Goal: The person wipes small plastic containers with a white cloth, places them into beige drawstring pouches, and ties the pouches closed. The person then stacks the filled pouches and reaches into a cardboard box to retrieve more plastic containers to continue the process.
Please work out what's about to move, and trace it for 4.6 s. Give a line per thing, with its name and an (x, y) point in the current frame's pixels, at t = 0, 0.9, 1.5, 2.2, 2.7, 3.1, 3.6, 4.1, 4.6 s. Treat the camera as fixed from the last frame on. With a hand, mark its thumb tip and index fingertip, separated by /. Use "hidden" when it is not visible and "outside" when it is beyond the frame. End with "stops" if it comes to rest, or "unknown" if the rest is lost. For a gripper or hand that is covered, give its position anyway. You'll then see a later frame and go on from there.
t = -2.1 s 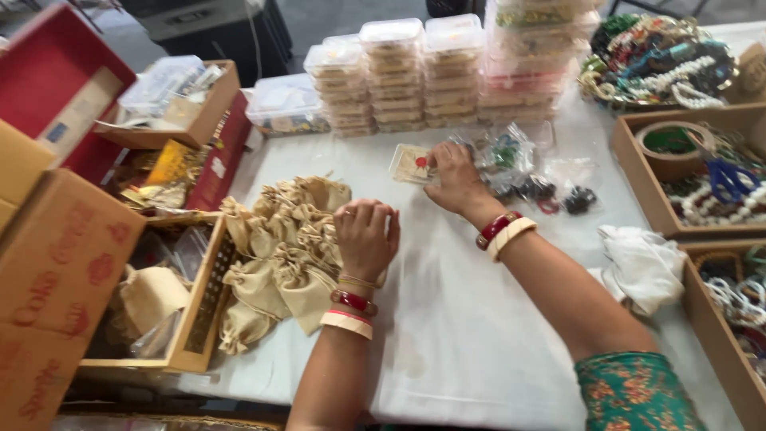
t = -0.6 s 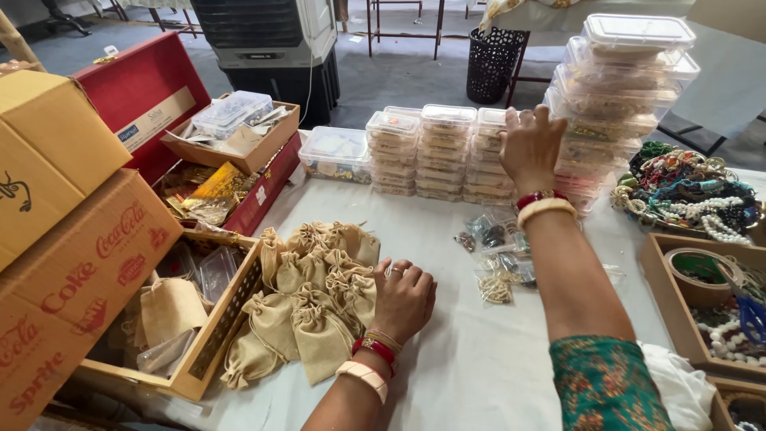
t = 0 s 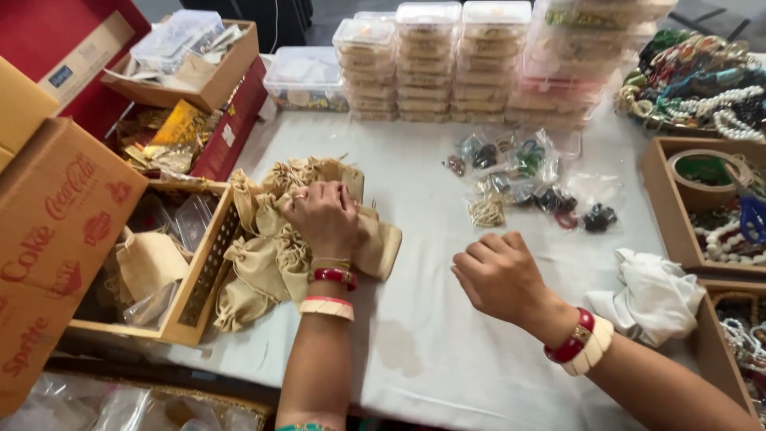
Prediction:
small clear hinged plastic container: hidden hidden hidden hidden (245, 360) (498, 276) (505, 251) (479, 240) (495, 244)
white cloth: (650, 299) (650, 299) (650, 299) (650, 299) (650, 299) (650, 299) (650, 299) (650, 299) (593, 267)
left hand: (346, 188)/(338, 188) (104, 382)/(105, 399) (246, 402)/(193, 378) (228, 379)/(221, 386) (217, 352)/(222, 324) (497, 243)/(478, 247) (499, 286)/(494, 212) (463, 223)/(466, 218) (476, 210)/(487, 208)
right hand: (455, 269)/(459, 265) (439, 297)/(440, 291) (446, 289)/(445, 283) (458, 291)/(455, 285) (468, 298)/(467, 286) (520, 285)/(526, 251) (528, 254)/(529, 214) (546, 239)/(572, 214) (585, 236)/(587, 228)

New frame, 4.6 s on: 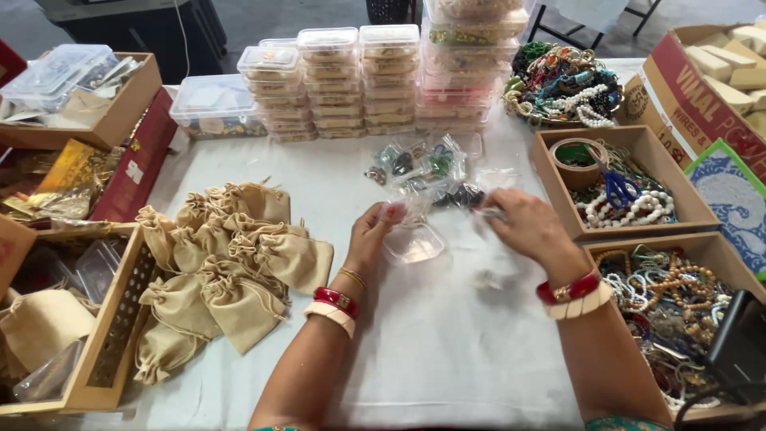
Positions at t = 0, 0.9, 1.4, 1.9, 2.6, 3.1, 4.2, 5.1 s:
small clear hinged plastic container: (413, 239) (406, 228) (409, 220) (405, 216) (417, 230) (395, 231) (431, 238) (422, 241)
white cloth: (497, 245) (427, 241) (438, 239) (420, 264) (418, 253) (417, 285) (489, 228) (451, 253)
left hand: (390, 209)/(401, 206) (385, 209)/(416, 198) (387, 211)/(406, 194) (382, 204)/(408, 197) (397, 218)/(413, 204) (361, 203)/(385, 212) (412, 222)/(424, 227) (406, 224)/(417, 224)
right hand: (488, 219)/(489, 212) (414, 228)/(415, 208) (435, 222)/(431, 204) (421, 250)/(411, 239) (395, 268)/(392, 244) (405, 289)/(400, 266) (455, 229)/(453, 215) (451, 208)/(460, 214)

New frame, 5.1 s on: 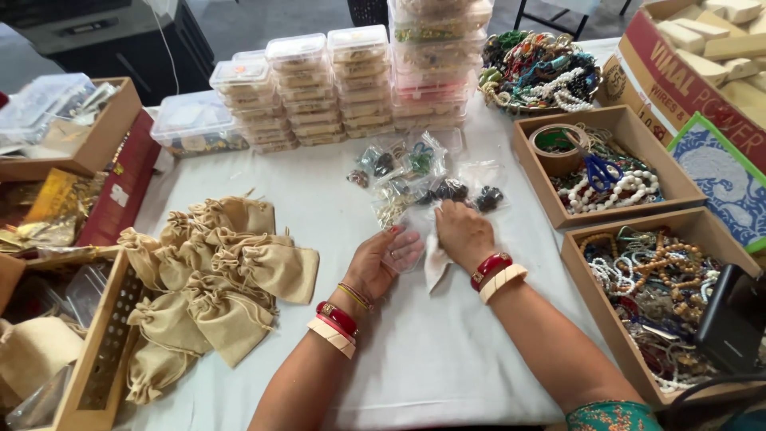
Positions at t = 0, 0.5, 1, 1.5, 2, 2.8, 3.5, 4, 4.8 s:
small clear hinged plastic container: (409, 243) (434, 248) (466, 255) (426, 222) (440, 241) (391, 228) (378, 219) (352, 220) (424, 235)
white cloth: (438, 254) (462, 229) (483, 212) (470, 216) (467, 222) (433, 236) (404, 249) (434, 254) (524, 239)
left hand: (392, 227)/(404, 226) (401, 224)/(429, 217) (438, 248)/(455, 259) (388, 218)/(398, 206) (396, 233)/(414, 217) (355, 215)/(393, 199) (357, 229)/(387, 199) (339, 219)/(342, 194) (412, 246)/(397, 220)
right hand: (436, 208)/(446, 214) (405, 258)/(395, 220) (476, 201)/(464, 212) (471, 207)/(470, 212) (437, 205)/(434, 192) (416, 231)/(420, 208) (404, 260)/(386, 242) (453, 229)/(441, 223) (431, 234)/(428, 223)

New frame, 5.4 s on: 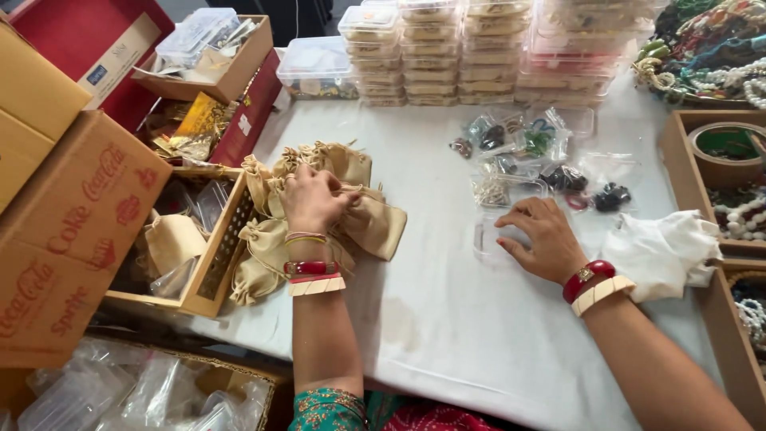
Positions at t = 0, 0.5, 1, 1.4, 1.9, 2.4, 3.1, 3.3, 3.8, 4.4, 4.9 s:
small clear hinged plastic container: (500, 239) (513, 236) (513, 236) (513, 236) (513, 236) (513, 236) (513, 236) (513, 236) (513, 236) (528, 232) (503, 224)
beige drawstring pouch: hidden (334, 183) (479, 172) (512, 183) (507, 190) (505, 186) (513, 190) (509, 195) (490, 190) (558, 168) (517, 191)
left hand: (356, 196)/(332, 189) (361, 215)/(357, 193) (452, 170)/(437, 156) (496, 211)/(490, 197) (477, 211)/(492, 181) (495, 213)/(497, 186) (500, 224)/(501, 197) (508, 225)/(509, 198) (473, 195)/(469, 179) (522, 248)/(508, 205) (495, 245)/(473, 180)
right hand: (501, 242)/(500, 226) (507, 229)/(505, 227) (497, 241)/(497, 238) (524, 207)/(527, 196) (520, 222)/(515, 194) (510, 222)/(507, 212) (656, 162)/(628, 189) (644, 160)/(620, 178) (589, 205)/(577, 166) (584, 174)/(594, 145) (532, 200)/(542, 179)

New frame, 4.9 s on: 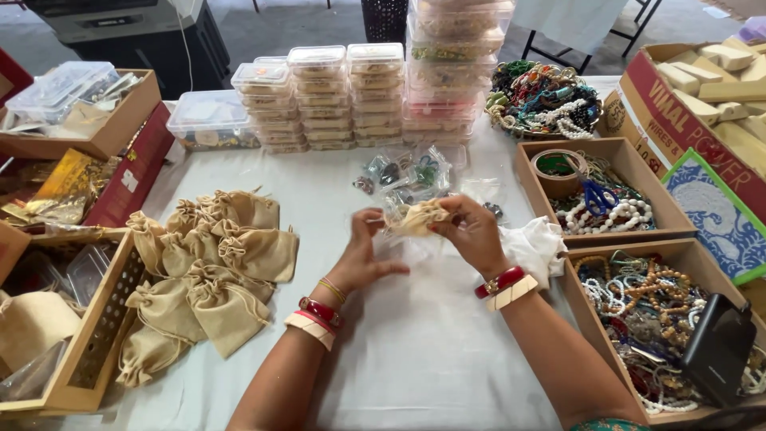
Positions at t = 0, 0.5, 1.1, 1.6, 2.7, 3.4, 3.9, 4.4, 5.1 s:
small clear hinged plastic container: (409, 248) (401, 265) stops
beige drawstring pouch: (419, 218) (405, 241) (404, 247) (412, 256) (409, 255) (395, 249) (396, 254) (402, 259) (420, 302)
blue-handled scissors: (597, 198) (597, 198) (597, 198) (597, 198) (597, 176) (469, 221) (436, 261) (434, 259) (559, 191)
left hand: (407, 269)/(380, 212) (404, 238)/(406, 223) (405, 242)/(409, 227) (411, 245)/(412, 237) (392, 225)/(395, 223) (369, 212)/(377, 212) (385, 222)/(391, 223) (392, 224)/(398, 224) (308, 193)/(306, 197)
right hand: (432, 224)/(437, 206) (440, 213)/(433, 215) (430, 230)/(431, 230) (441, 218)/(439, 218) (602, 190)/(609, 169) (480, 228)/(468, 202) (447, 275)/(446, 253) (453, 273)/(450, 255) (563, 206)/(570, 203)

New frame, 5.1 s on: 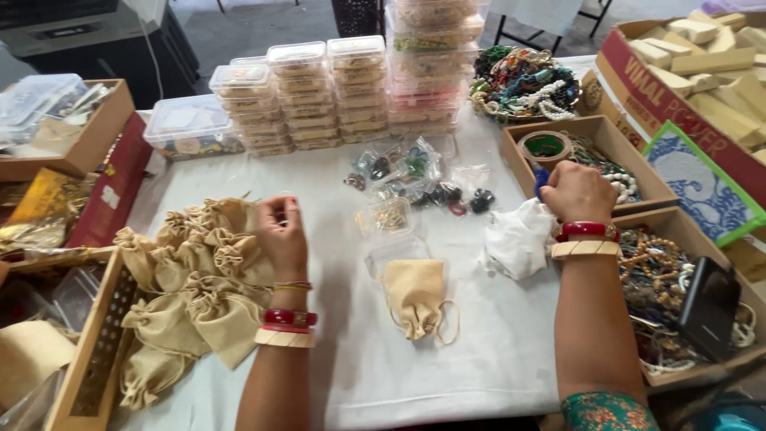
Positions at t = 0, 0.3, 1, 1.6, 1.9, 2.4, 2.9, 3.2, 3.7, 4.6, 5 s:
beige drawstring pouch: (415, 296) (415, 296) (406, 280) (397, 229) (400, 237) (391, 259) (394, 255) (394, 262) (402, 279) (392, 265) (390, 272)
blue-handled scissors: (540, 176) (586, 174) (577, 187) stops
left hand: (293, 198)/(292, 202) (192, 208)/(177, 210) (385, 235)/(381, 206) (403, 240)/(391, 219) (398, 241)/(386, 226) (380, 263)/(372, 251) (383, 280)/(384, 256) (381, 284)/(381, 268) (387, 280)/(383, 269) (390, 264)/(382, 257) (386, 272)/(386, 257)
right hand: (544, 190)/(551, 186) (593, 180)/(597, 178) (414, 321)/(410, 301) (414, 254)/(404, 218) (411, 244)/(405, 227) (404, 258)/(397, 238) (408, 271)/(402, 261) (408, 285)/(394, 266) (403, 269)/(398, 261) (401, 263)/(400, 247) (402, 265)/(399, 255)

